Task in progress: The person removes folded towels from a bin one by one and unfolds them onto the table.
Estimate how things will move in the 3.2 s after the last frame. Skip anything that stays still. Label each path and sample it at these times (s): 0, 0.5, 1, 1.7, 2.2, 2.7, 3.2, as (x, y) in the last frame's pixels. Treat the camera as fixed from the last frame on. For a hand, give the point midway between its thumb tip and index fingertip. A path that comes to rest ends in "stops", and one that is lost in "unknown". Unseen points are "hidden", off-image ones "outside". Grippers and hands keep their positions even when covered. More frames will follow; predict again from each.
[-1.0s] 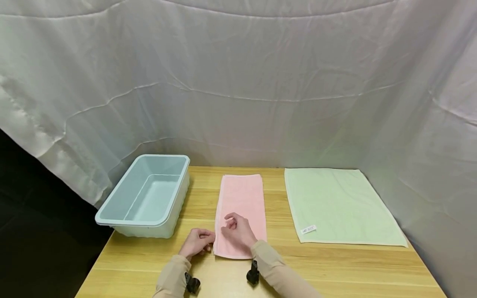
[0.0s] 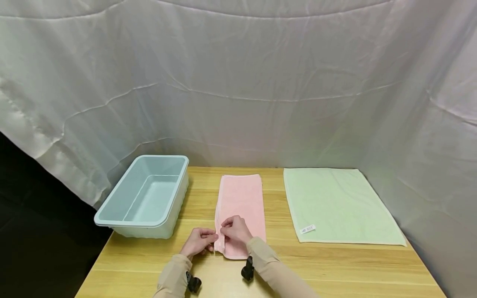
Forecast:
pink towel: (241, 213) (240, 213) (233, 220) (241, 223) (241, 223) (239, 215) (240, 214)
left hand: (220, 235) (215, 237) (196, 238) (208, 224) (226, 206) (212, 200) (214, 199)
right hand: (222, 230) (230, 226) (268, 219) (281, 218) (261, 203) (274, 200) (275, 199)

